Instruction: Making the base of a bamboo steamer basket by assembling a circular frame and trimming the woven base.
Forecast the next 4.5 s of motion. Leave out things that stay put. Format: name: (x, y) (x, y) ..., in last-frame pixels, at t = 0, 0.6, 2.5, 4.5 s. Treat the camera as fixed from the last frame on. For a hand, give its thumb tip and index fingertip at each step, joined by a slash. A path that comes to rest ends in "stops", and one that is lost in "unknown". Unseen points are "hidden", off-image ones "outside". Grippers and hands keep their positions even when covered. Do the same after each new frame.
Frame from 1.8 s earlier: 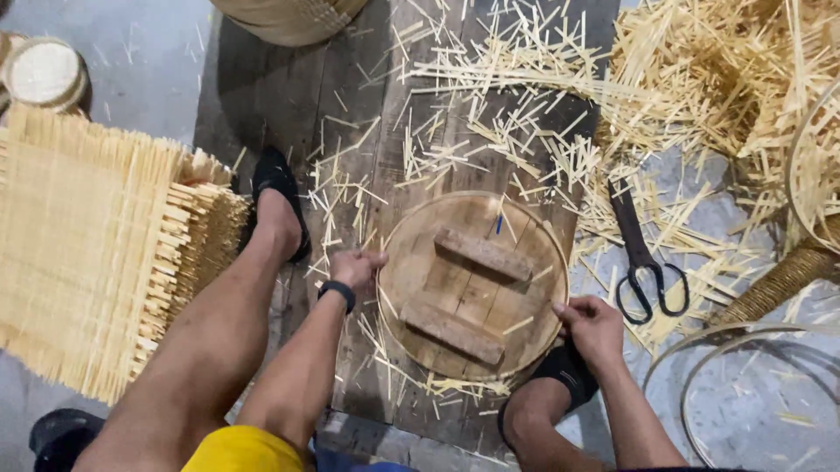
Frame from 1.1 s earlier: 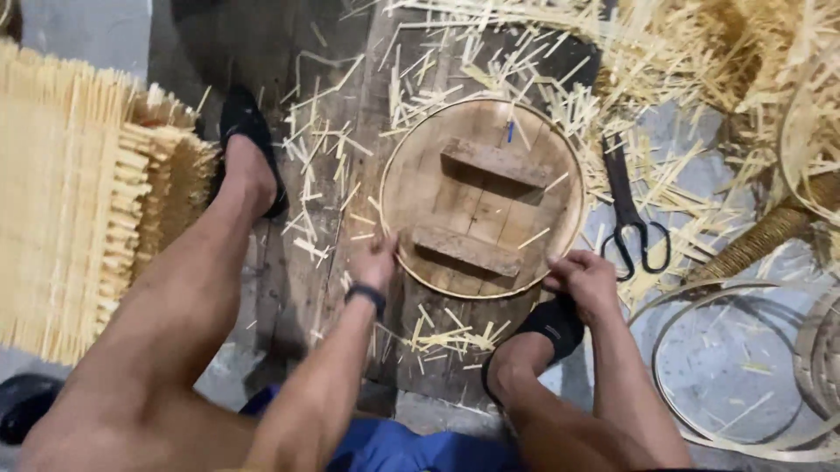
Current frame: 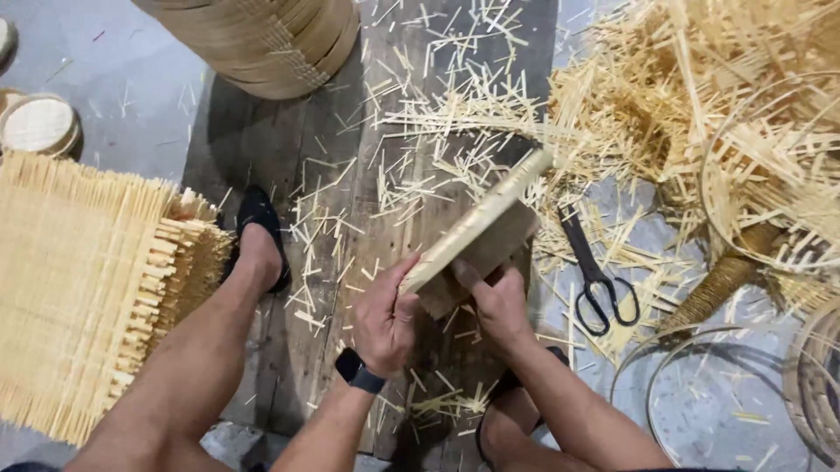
round wooden mold with two handles: (483, 254) (531, 307) (470, 266) (444, 246)
round woven bamboo tray: (475, 220) (409, 179) outside outside
woven bamboo mat: (68, 295) (68, 295) (68, 295) (22, 310)
left hand: (407, 292)/(404, 251) (338, 166)/(346, 166) (287, 66)/(312, 63) (104, 341)/(110, 339)
right hand: (456, 269)/(461, 253) (581, 315)/(550, 293) (541, 292)/(542, 292) unknown

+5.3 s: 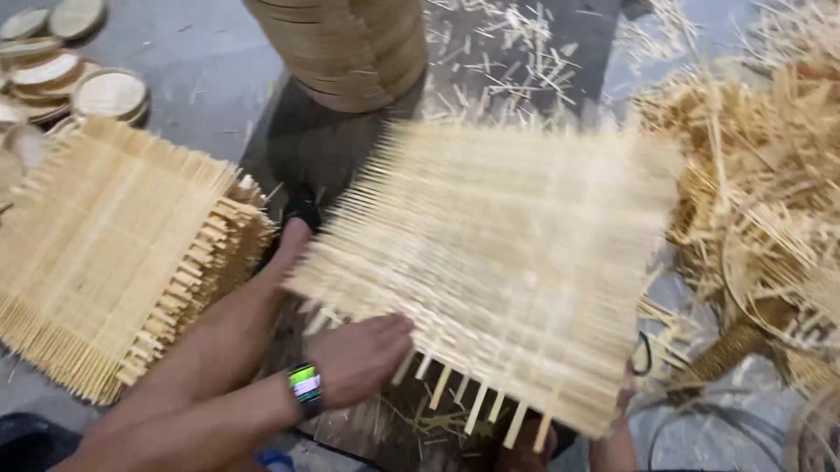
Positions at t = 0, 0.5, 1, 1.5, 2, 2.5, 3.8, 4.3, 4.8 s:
woven bamboo mat: (488, 269) (502, 294) (511, 284) (519, 270) (524, 280) stops
thin bamboo hoop: (801, 269) (801, 269) (801, 269) (801, 269) outside outside (555, 325) (550, 295) (516, 270)
left hand: (383, 358)/(396, 338) (449, 367)/(447, 349) (446, 302)/(418, 262) (466, 330)/(509, 313) (456, 352)/(503, 310) (477, 342)/(485, 288) (458, 220)/(455, 242) (434, 223)/(433, 247) (435, 261)/(434, 245)
right hand: (611, 351)/(582, 331) (576, 331)/(579, 325) (575, 333)/(579, 329) (582, 325)/(584, 321) (721, 335)/(755, 328) (785, 351)/(781, 336) (687, 305)/(672, 279) (707, 309)/(678, 320) (603, 311)/(610, 296)

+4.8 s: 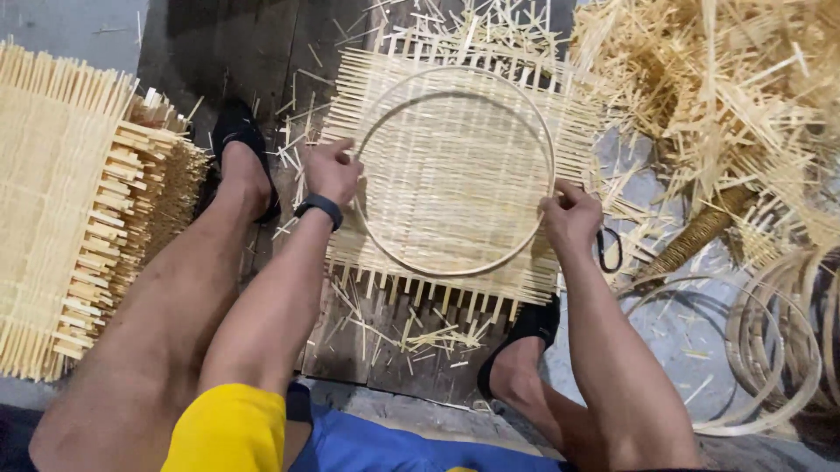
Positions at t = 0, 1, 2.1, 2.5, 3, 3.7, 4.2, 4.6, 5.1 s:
woven bamboo mat: (457, 177) (457, 177) (457, 177) (477, 151) (456, 167) (460, 195) (455, 197) (438, 194) (437, 210)
thin bamboo hoop: (453, 170) (452, 189) (460, 187) (476, 163) (455, 188) (459, 203) (454, 202) (438, 198) (437, 211)
left hand: (357, 165)/(352, 145) (351, 174)/(344, 164) (360, 182)/(352, 170) (472, 75)/(470, 62) (463, 98)/(466, 91) (468, 94)/(451, 107) (451, 86)/(447, 89) (370, 118)/(365, 140) (348, 127)/(353, 140)
right hand: (547, 201)/(554, 183) (544, 198)/(551, 194) (536, 212)/(554, 199) (426, 263)/(428, 216) (489, 110)/(491, 88) (531, 124)/(528, 162) (482, 81)/(478, 90) (386, 91)/(420, 113) (547, 157)/(554, 139)

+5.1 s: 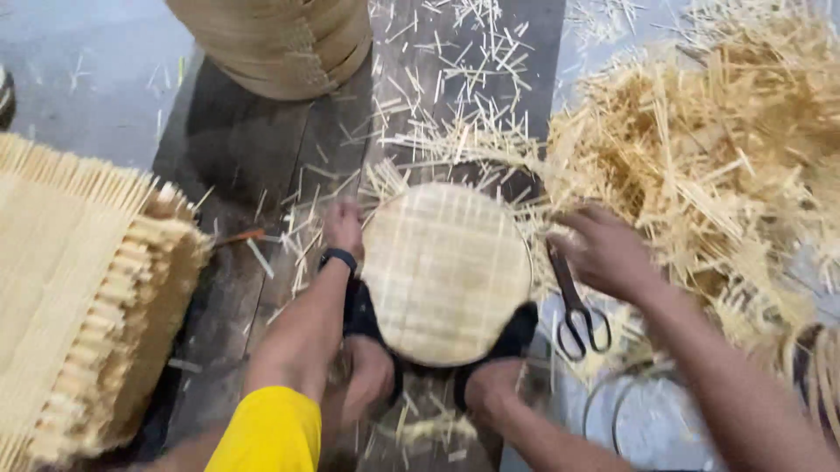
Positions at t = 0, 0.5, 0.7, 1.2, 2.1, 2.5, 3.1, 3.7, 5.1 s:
round wooden mold with two handles: hidden hidden hidden (490, 258) (477, 298) (473, 299) (476, 281) (473, 283) (465, 283)
woven bamboo mat: (446, 274) (463, 259) (457, 265) (481, 268) (472, 304) (467, 304) (471, 286) (467, 286) (459, 285)
thin bamboo hoop: (446, 274) (463, 259) (457, 265) (481, 270) (472, 300) (468, 299) (472, 281) (468, 282) (460, 283)
large black scissors: (572, 302) (572, 302) (572, 302) (572, 302) (572, 302) (572, 302) (596, 325) (576, 287) (553, 248)
left hand: (357, 199)/(361, 209) (369, 227)/(363, 236) (371, 220)/(371, 235) (348, 193)/(363, 208) (450, 305)/(423, 258) (448, 305)/(445, 260) (514, 322)/(520, 265) (510, 319)/(519, 262) (457, 328)/(500, 305)
right hand: (554, 239)/(559, 218) (599, 350)/(603, 341) (548, 291)/(552, 293) (660, 269)/(616, 260) (504, 285)/(500, 237) (534, 293)/(543, 265) (590, 360)/(598, 354) (585, 314)/(598, 313) (572, 281)/(594, 275)

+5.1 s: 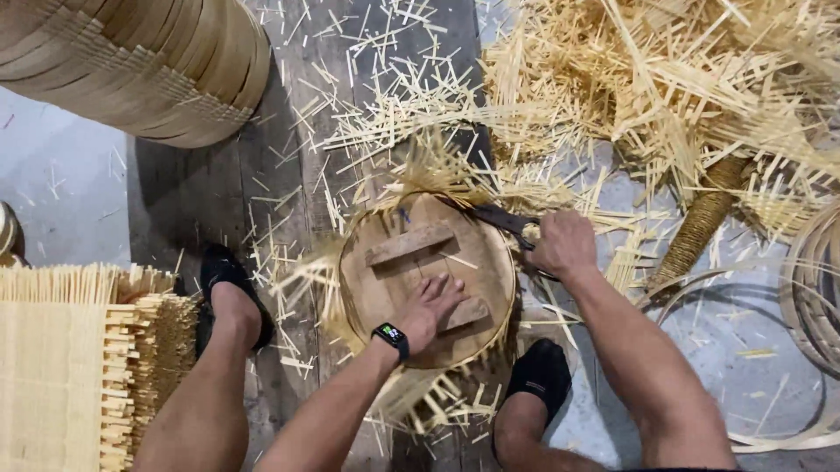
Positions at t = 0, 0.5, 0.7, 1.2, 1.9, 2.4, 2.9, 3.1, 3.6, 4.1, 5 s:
round wooden mold with two handles: (427, 279) (430, 287) (425, 286) (424, 294) (414, 300) (416, 300) (414, 300) (414, 303) (413, 300) (417, 303) (404, 310)
woven bamboo mat: (427, 282) (430, 289) (425, 289) (424, 294) (414, 300) (416, 300) (414, 300) (414, 303) (413, 300) (417, 303) hidden
thin bamboo hoop: (427, 279) (430, 287) (425, 286) (424, 294) (414, 300) (416, 300) (414, 300) (414, 303) (413, 300) (417, 303) (404, 310)
large black scissors: (505, 220) (497, 224) (525, 233) (512, 233) (493, 239) (492, 236) (495, 240) (481, 237) (466, 229) (464, 237) (478, 247)
left hand: (432, 325)/(465, 292) (434, 339)/(466, 315) (416, 343)/(448, 333) (427, 347)/(422, 292) (472, 321)/(422, 253) (467, 345)/(439, 261) (446, 351)/(454, 286) (434, 347)/(454, 290) (428, 359)/(455, 307) (421, 343)/(458, 327) (468, 302)/(397, 264)
right hand: (532, 248)/(556, 235) (538, 246)/(554, 235) (560, 247)/(576, 244) (554, 254)/(570, 252) (523, 265)/(553, 262) (523, 264)/(546, 242) (523, 263)/(549, 240) (515, 259)/(531, 240) (504, 248)/(522, 228) (507, 259)/(530, 233) (534, 276)/(553, 264)

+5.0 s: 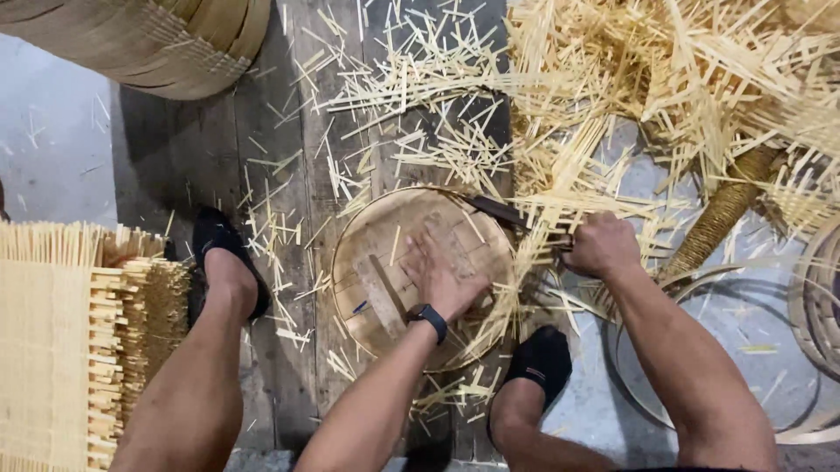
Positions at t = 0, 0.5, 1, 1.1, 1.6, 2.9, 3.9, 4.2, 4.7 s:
large black scissors: (518, 220) (526, 224) (505, 212) (516, 203) hidden (526, 231) (592, 185) (605, 204) (605, 204)
left hand: (490, 274)/(418, 229) (477, 298)/(435, 232) (481, 319)/(441, 237) (479, 317)/(442, 236) (464, 325)/(461, 252) (439, 335)/(478, 301) (460, 335)/(468, 310) (469, 201)/(466, 197) (490, 204)/(473, 197)
right hand: (560, 251)/(581, 241) (558, 244)/(578, 243) (545, 233)/(562, 231) (555, 227)/(581, 224) (754, 186)/(761, 172) (549, 257)/(575, 244) (596, 234)/(626, 224) (563, 266)/(579, 252) (521, 279)/(524, 282)

